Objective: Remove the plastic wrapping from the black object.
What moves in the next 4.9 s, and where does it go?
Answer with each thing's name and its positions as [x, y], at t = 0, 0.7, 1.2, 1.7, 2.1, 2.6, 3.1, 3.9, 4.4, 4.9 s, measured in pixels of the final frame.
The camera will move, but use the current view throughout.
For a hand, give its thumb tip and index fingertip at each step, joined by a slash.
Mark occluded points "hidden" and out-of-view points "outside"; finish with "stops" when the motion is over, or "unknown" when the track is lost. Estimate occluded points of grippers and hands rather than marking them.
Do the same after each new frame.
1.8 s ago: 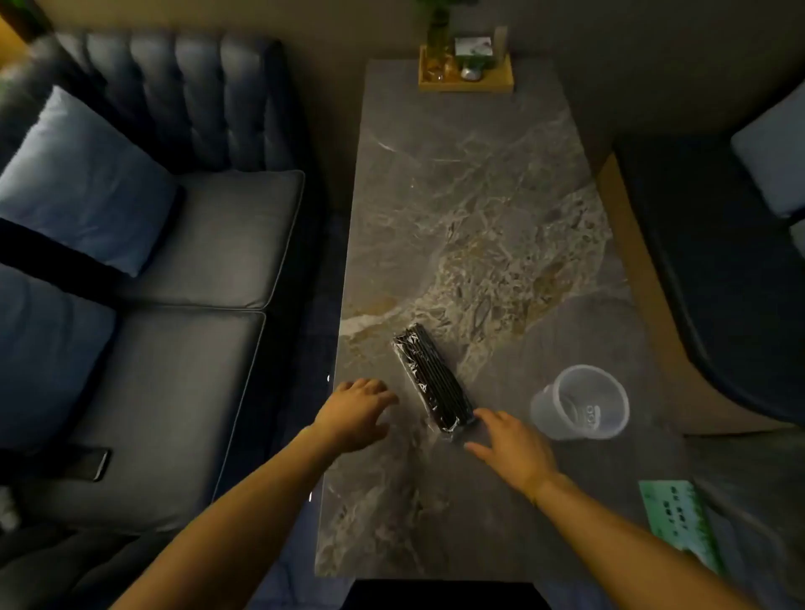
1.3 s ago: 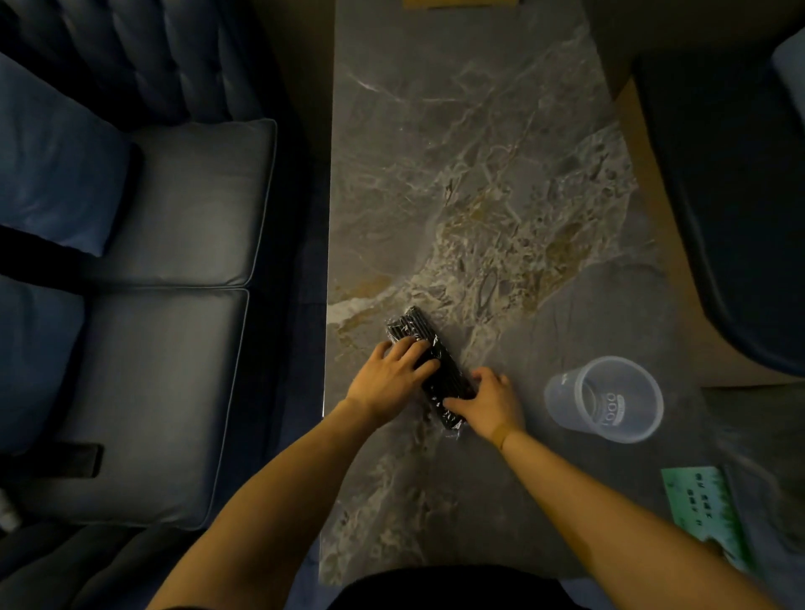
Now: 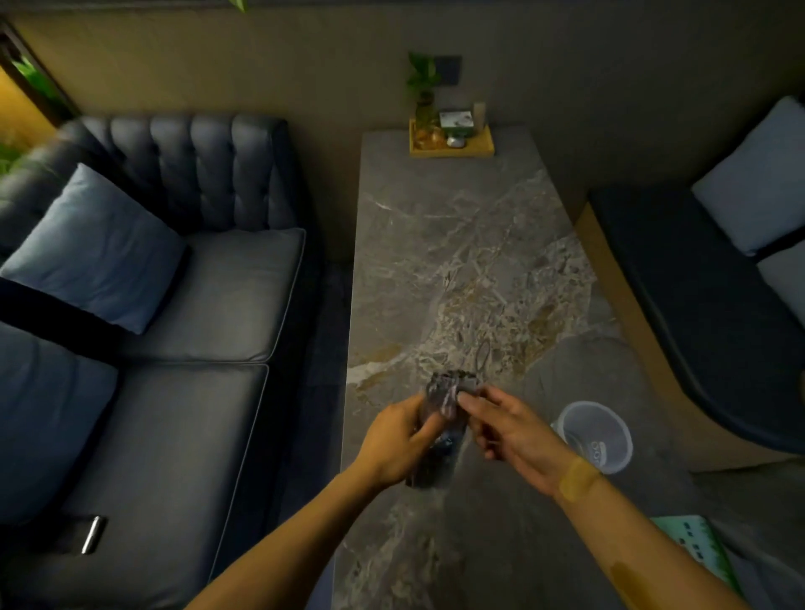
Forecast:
bundle of black straws: [439, 438] [538, 558] [528, 525] [507, 535] [496, 527] [518, 523] [506, 531] [513, 496] [530, 523] [528, 505]
clear plastic wrapper: [443, 425] [536, 544] [521, 504] [522, 516] [523, 516] [519, 508] [504, 487] [513, 491] [534, 520] [534, 516]
left hand: [449, 409]/[437, 425] [504, 420]/[513, 429] [480, 421]/[473, 427] [467, 422]/[471, 424] [454, 421]/[466, 431] [473, 406]/[476, 400] [444, 397]/[451, 412] [515, 427]/[517, 433] [528, 448]/[514, 460] [490, 447]/[495, 453]
right hand: [461, 395]/[453, 399] [510, 449]/[495, 438] [502, 560]/[512, 433] [534, 468]/[504, 464] [556, 458]/[509, 471] [518, 530]/[501, 478] [518, 548]/[501, 485] [534, 433]/[532, 435] [515, 465]/[525, 470] [523, 458]/[530, 461]

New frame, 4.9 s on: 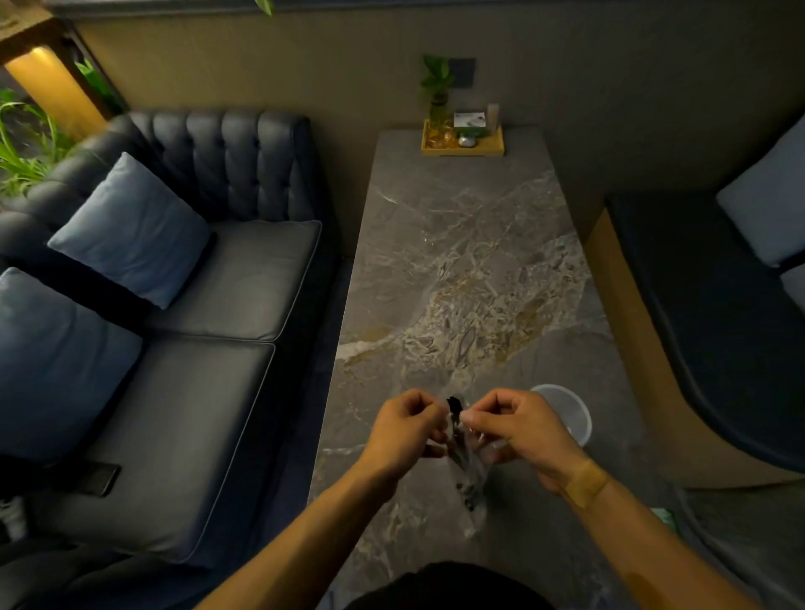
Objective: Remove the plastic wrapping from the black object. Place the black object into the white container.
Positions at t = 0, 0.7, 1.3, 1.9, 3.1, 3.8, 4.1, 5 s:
bundle of black straws: [463, 458] [443, 422] [471, 415] [460, 358] [448, 399] [464, 386] [491, 384] [540, 401]
clear plastic wrapper: [467, 468] [439, 439] [460, 404] [447, 345] [491, 403] [511, 388] [534, 379] [582, 354]
left hand: [438, 408]/[444, 414] [417, 392]/[421, 403] [449, 388]/[450, 404] [402, 400]/[397, 376] [385, 404]/[379, 390] [416, 368]/[403, 352] [455, 345]/[441, 331] [559, 309]/[541, 296]
right hand: [464, 417]/[470, 420] [486, 381]/[498, 368] [438, 358]/[445, 364] [476, 293]/[475, 282] [595, 372]/[590, 378] [597, 373]/[593, 380] [612, 379]/[606, 382] [615, 403]/[610, 403]

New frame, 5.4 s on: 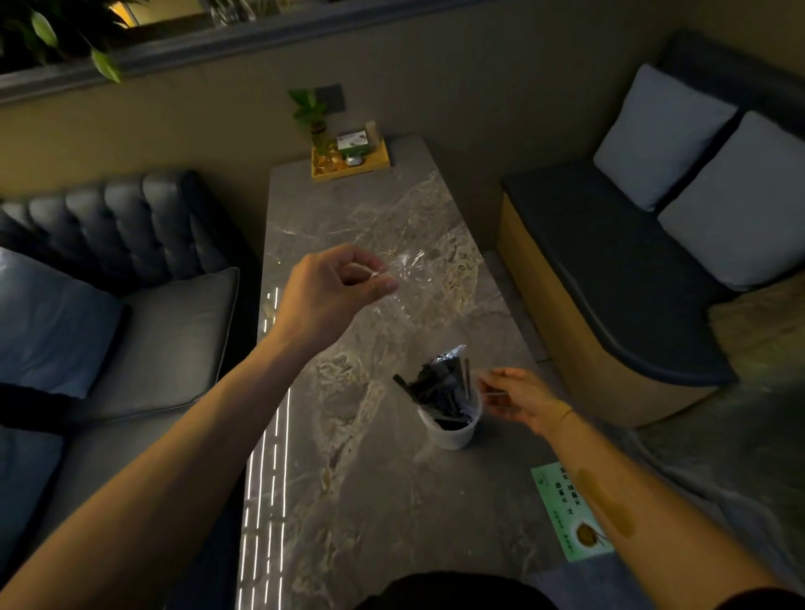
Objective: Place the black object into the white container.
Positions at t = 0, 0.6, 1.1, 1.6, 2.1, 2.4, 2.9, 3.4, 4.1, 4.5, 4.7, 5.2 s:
clear plastic wrapper: [430, 327] [448, 311] [397, 265] [283, 374] [299, 446] [316, 459] [320, 460] [328, 447] stops
left hand: [399, 283]/[384, 276] [416, 250]/[402, 242] [315, 204]/[300, 200] [193, 430]/[203, 427] [289, 531]/[296, 528] [292, 551]/[298, 555] [295, 555]/[301, 579] [320, 503]/[321, 499] [436, 397]/[415, 364] [439, 390]/[429, 362] [443, 393]/[429, 362] [448, 388]/[434, 369]
right hand: [483, 377]/[482, 379] [496, 370]/[494, 375] [488, 327]/[487, 339] [331, 374]/[374, 348] [323, 471]/[321, 467] [346, 484]/[344, 484] [353, 506]/[363, 485] [425, 491]/[425, 474] [461, 397]/[451, 352] [453, 391]/[444, 365] [453, 388]/[444, 363] [450, 401]/[446, 377]

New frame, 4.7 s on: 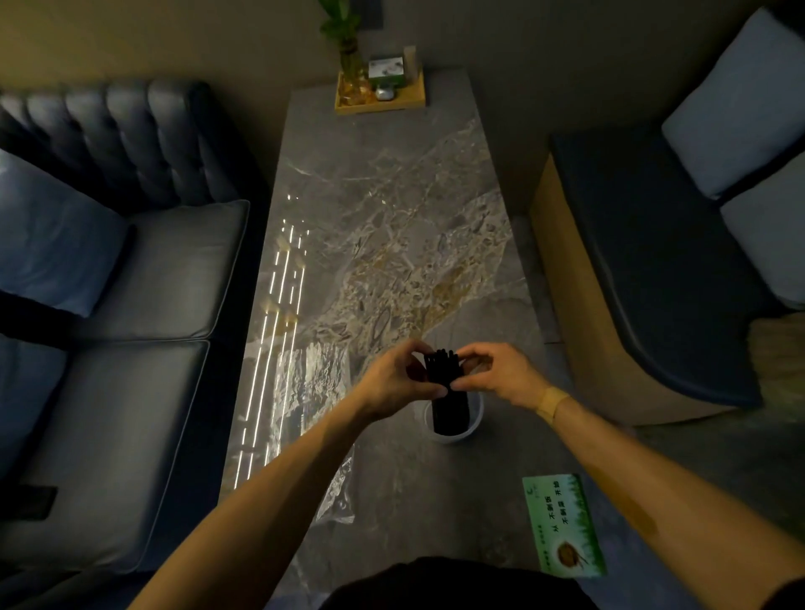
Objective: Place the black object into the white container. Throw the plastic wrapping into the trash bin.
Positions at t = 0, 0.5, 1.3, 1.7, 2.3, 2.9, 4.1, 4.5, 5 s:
bundle of black straws: [448, 391] [446, 391] [445, 395] [430, 401] stops
left hand: [442, 394]/[433, 355] [449, 390]/[437, 364] [444, 380]/[430, 370] [425, 398]/[410, 385] [435, 422]/[415, 374] [435, 421]/[431, 368] [432, 456]/[395, 388] [427, 422]/[409, 382] [432, 416]/[421, 399]
right hand: [454, 390]/[449, 358] [448, 403]/[449, 374] [437, 395]/[450, 383] [421, 404]/[431, 390] [437, 422]/[424, 371] [448, 432]/[445, 360] [437, 434]/[421, 357] [434, 415]/[412, 368] [435, 413]/[418, 376]

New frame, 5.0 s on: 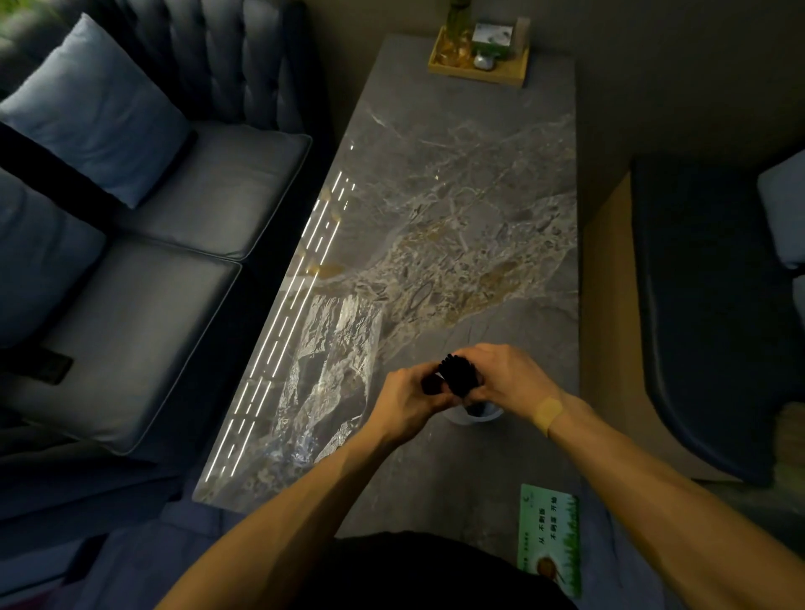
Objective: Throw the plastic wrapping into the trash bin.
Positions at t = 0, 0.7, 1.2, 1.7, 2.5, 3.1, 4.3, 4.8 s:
clear plastic wrapper: [330, 376] [330, 376] [330, 376] [330, 376] [334, 381] [330, 379] [329, 596] outside
left hand: [459, 399]/[451, 379] [446, 411]/[437, 366] [368, 447]/[364, 420] [252, 422]/[254, 401] [301, 380]/[295, 380] [286, 385]/[285, 383] [303, 552]/[296, 550] outside
right hand: [462, 396]/[452, 356] [467, 408]/[468, 352] [449, 480]/[452, 455] [377, 460]/[388, 433] [352, 399]/[376, 388] [356, 396]/[364, 382] outside outside

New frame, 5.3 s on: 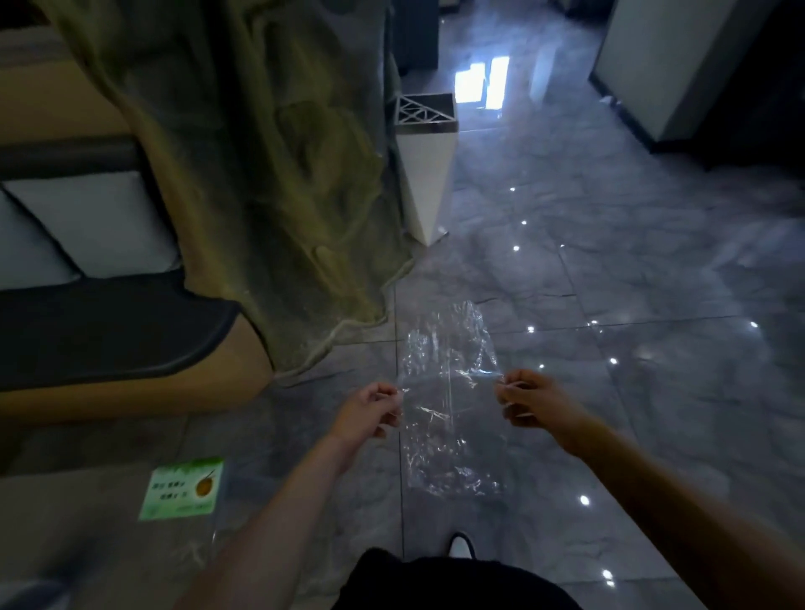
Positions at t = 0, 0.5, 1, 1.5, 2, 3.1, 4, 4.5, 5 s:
clear plastic wrapper: [450, 399] [441, 302] [426, 241] [484, 178] [510, 139] [515, 56] [478, 45] [468, 65] [468, 75]
left hand: [401, 397]/[397, 396] [399, 301]/[398, 302] [394, 239]/[395, 236] [449, 184]/[452, 177] [478, 145]/[479, 139] [490, 66]/[492, 61] [465, 63]/[461, 61] [462, 78]/[458, 79] [462, 90]/[460, 90]
right hand: [497, 388]/[499, 389] [482, 296]/[484, 296] [464, 239]/[467, 234] [514, 182]/[517, 174] [536, 140]/[539, 132] [536, 54]/[536, 50] [490, 38]/[482, 35] [465, 58]/[456, 61] [456, 65]/[450, 71]

